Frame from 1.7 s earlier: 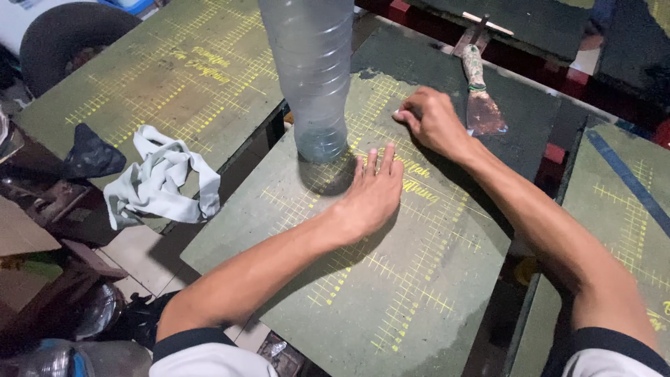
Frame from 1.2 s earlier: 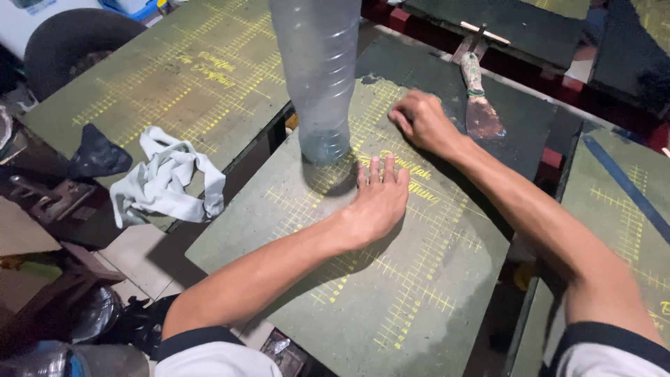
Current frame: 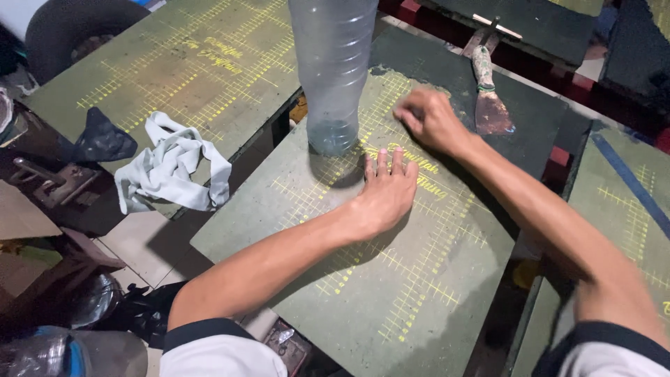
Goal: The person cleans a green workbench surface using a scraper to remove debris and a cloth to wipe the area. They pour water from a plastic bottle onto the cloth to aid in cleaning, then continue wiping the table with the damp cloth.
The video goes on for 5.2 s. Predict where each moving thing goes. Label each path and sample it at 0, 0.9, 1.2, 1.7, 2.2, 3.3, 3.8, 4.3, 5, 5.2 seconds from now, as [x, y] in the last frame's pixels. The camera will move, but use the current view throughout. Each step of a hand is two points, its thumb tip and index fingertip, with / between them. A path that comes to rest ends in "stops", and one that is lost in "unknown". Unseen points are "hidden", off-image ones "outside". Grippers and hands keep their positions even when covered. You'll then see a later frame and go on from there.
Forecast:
metal scraper with mottled handle: [487, 91] [487, 91] [487, 91] [487, 91] [487, 91] [487, 91] [487, 91] [490, 89] [513, 72] [502, 88]
small white cloth: hidden hidden hidden hidden hidden [433, 152] [430, 165] [513, 95] [532, 70] [507, 142]
left hand: [402, 181]/[403, 178] [402, 184]/[405, 180] [403, 182]/[405, 177] [391, 183]/[409, 174] [401, 180]/[406, 179] [401, 152]/[395, 163] [416, 145]/[408, 162] [422, 147]/[422, 144] [436, 127]/[443, 110] [460, 109]/[480, 83]
right hand: [394, 116]/[395, 116] [401, 105]/[404, 103] [396, 116]/[398, 115] [396, 95]/[400, 97] [398, 128]/[400, 125] [425, 133]/[424, 139] [426, 146]/[424, 151] [498, 72]/[497, 84] [510, 69]/[513, 73] [508, 72]/[502, 88]

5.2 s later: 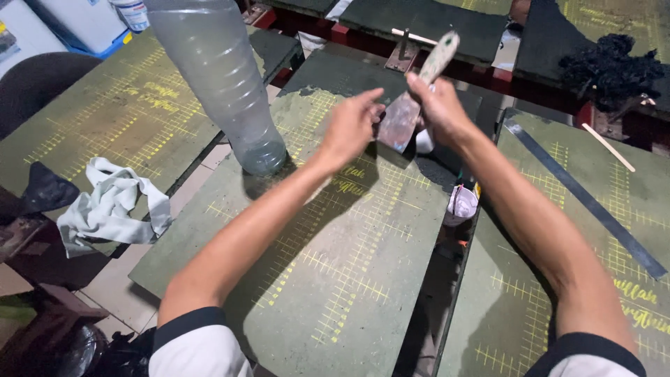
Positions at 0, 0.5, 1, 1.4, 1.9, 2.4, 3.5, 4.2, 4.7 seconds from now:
metal scraper with mottled handle: [417, 92] [413, 112] [424, 87] [456, 143] [423, 235] [398, 222] [392, 208] [382, 201] [386, 195]
small white cloth: [424, 140] [415, 153] [426, 134] [425, 161] [424, 195] [423, 228] [427, 221] stops
left hand: [371, 116]/[384, 91] [364, 164]/[376, 135] [373, 107]/[370, 91] [381, 137]/[387, 121] [384, 208]/[421, 189] [390, 184]/[408, 186] [405, 202]/[417, 184] [402, 187]/[415, 178] [409, 189]/[421, 175]
right hand: [409, 78]/[410, 92] [407, 93]/[405, 111] [424, 58]/[415, 81] [413, 166]/[399, 140] [433, 207]/[418, 188] [431, 203]/[423, 190] [438, 202]/[429, 191] [433, 199]/[426, 190] [434, 196]/[429, 191]

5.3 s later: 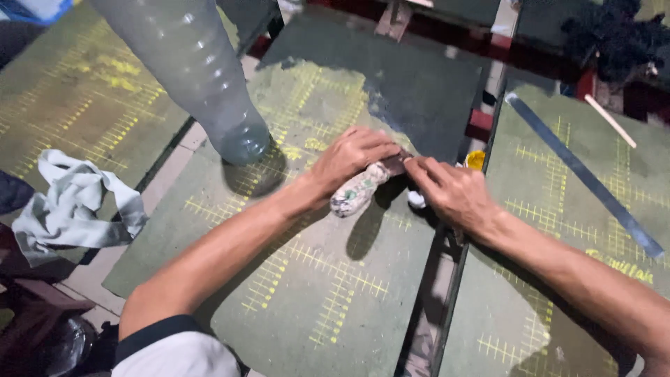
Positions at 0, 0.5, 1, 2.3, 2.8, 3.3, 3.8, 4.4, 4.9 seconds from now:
metal scraper with mottled handle: [373, 177] [358, 162] [357, 161] [411, 172] [396, 184] [339, 155] [326, 109] stops
small white cloth: [417, 198] [392, 172] [391, 174] hidden hidden hidden hidden hidden hidden
left hand: [394, 172]/[399, 152] [374, 152]/[378, 138] [376, 157]/[382, 141] [385, 137]/[382, 136] [341, 155]/[342, 146] [325, 187]/[307, 137] [339, 155]/[322, 131] [342, 150]/[316, 112] [342, 151]/[316, 114]
right hand: [418, 175]/[413, 167] [399, 155]/[390, 147] [401, 157]/[392, 148] [398, 139]/[388, 123] [377, 158]/[368, 145] [326, 133]/[314, 115] [312, 98]/[309, 87] [319, 98]/[309, 86] [319, 96]/[311, 88]

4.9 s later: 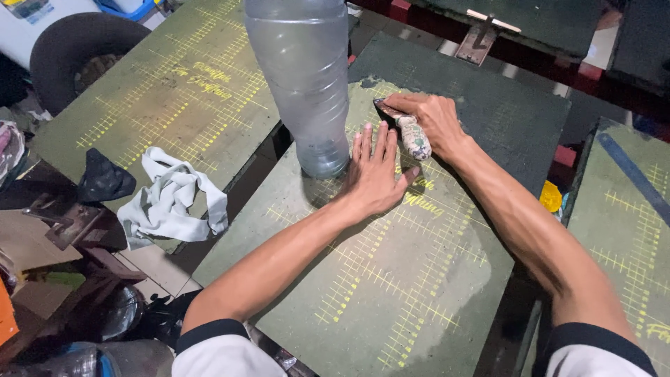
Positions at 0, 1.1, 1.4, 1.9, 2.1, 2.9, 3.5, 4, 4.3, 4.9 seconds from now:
metal scraper with mottled handle: [404, 125] [401, 122] [402, 122] [404, 118] [412, 115] [395, 113] [397, 109] [393, 108] [391, 110] [403, 113]
left hand: [417, 174]/[393, 134] [420, 170]/[393, 133] [419, 172]/[393, 133] [417, 173]/[393, 132] [419, 173]/[394, 132] [421, 174]/[391, 135] [422, 173]/[392, 136] [411, 157]/[389, 124] [406, 158]/[411, 149] [358, 95]/[242, 51]
right hand: [396, 116]/[389, 107] [392, 113]/[387, 107] [395, 111]/[388, 105] [397, 110]/[389, 101] [394, 108]/[384, 100] [385, 104]/[381, 99] [383, 97]/[379, 93] [387, 100]/[377, 92] [383, 100]/[378, 93] [398, 103]/[381, 86]

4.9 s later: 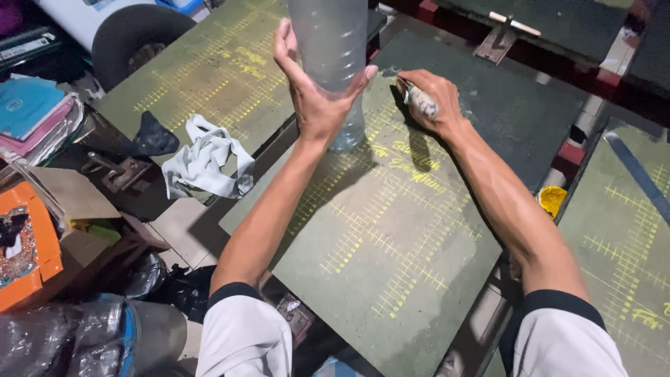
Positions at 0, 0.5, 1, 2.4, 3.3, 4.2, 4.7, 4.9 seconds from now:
clear plastic water bottle: [331, 52] [282, 34] [272, 16] [337, 33] [313, 76] [299, 74] [303, 68] [303, 66]
metal scraper with mottled handle: [416, 96] [422, 107] [432, 104] [434, 116] stops
small white cloth: hidden hidden [458, 116] [404, 58] [404, 77] [396, 86] stops
left hand: [373, 68]/[283, 24] [318, 45]/[228, 15] [311, 21]/outside [362, 65]/outside [317, 95]/[336, 35] [309, 77]/[338, 42] [320, 70]/[347, 40] [323, 67]/[347, 38]
right hand: [414, 90]/[399, 75] [425, 93]/[408, 80] [463, 94]/[430, 77] [405, 34]/[420, 35] [403, 55]/[406, 60] [402, 65]/[393, 73] stops

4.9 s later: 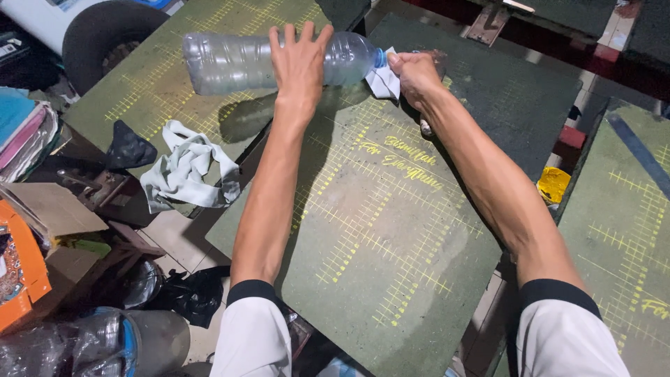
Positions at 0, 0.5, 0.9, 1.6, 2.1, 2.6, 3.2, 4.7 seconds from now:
clear plastic water bottle: [283, 61] [284, 59] [283, 55] [284, 51] [285, 47] [287, 44] [288, 42] [226, 58]
small white cloth: [383, 80] [382, 80] [382, 80] [383, 77] [383, 77] [383, 77] [384, 77] [393, 23]
left hand: [304, 61]/[328, 28] [308, 60]/[330, 27] [309, 60]/[331, 25] [309, 57]/[332, 21] [320, 49]/[336, 15] [327, 42]/[342, 8] [325, 48]/outside [250, 9]/[149, 13]
right hand: [391, 56]/[382, 66] [391, 58]/[382, 63] [391, 55]/[381, 65] [390, 51]/[385, 64] [392, 51]/[382, 60] [392, 50]/[384, 59] [392, 50]/[385, 62] [390, 23]/[389, 18]

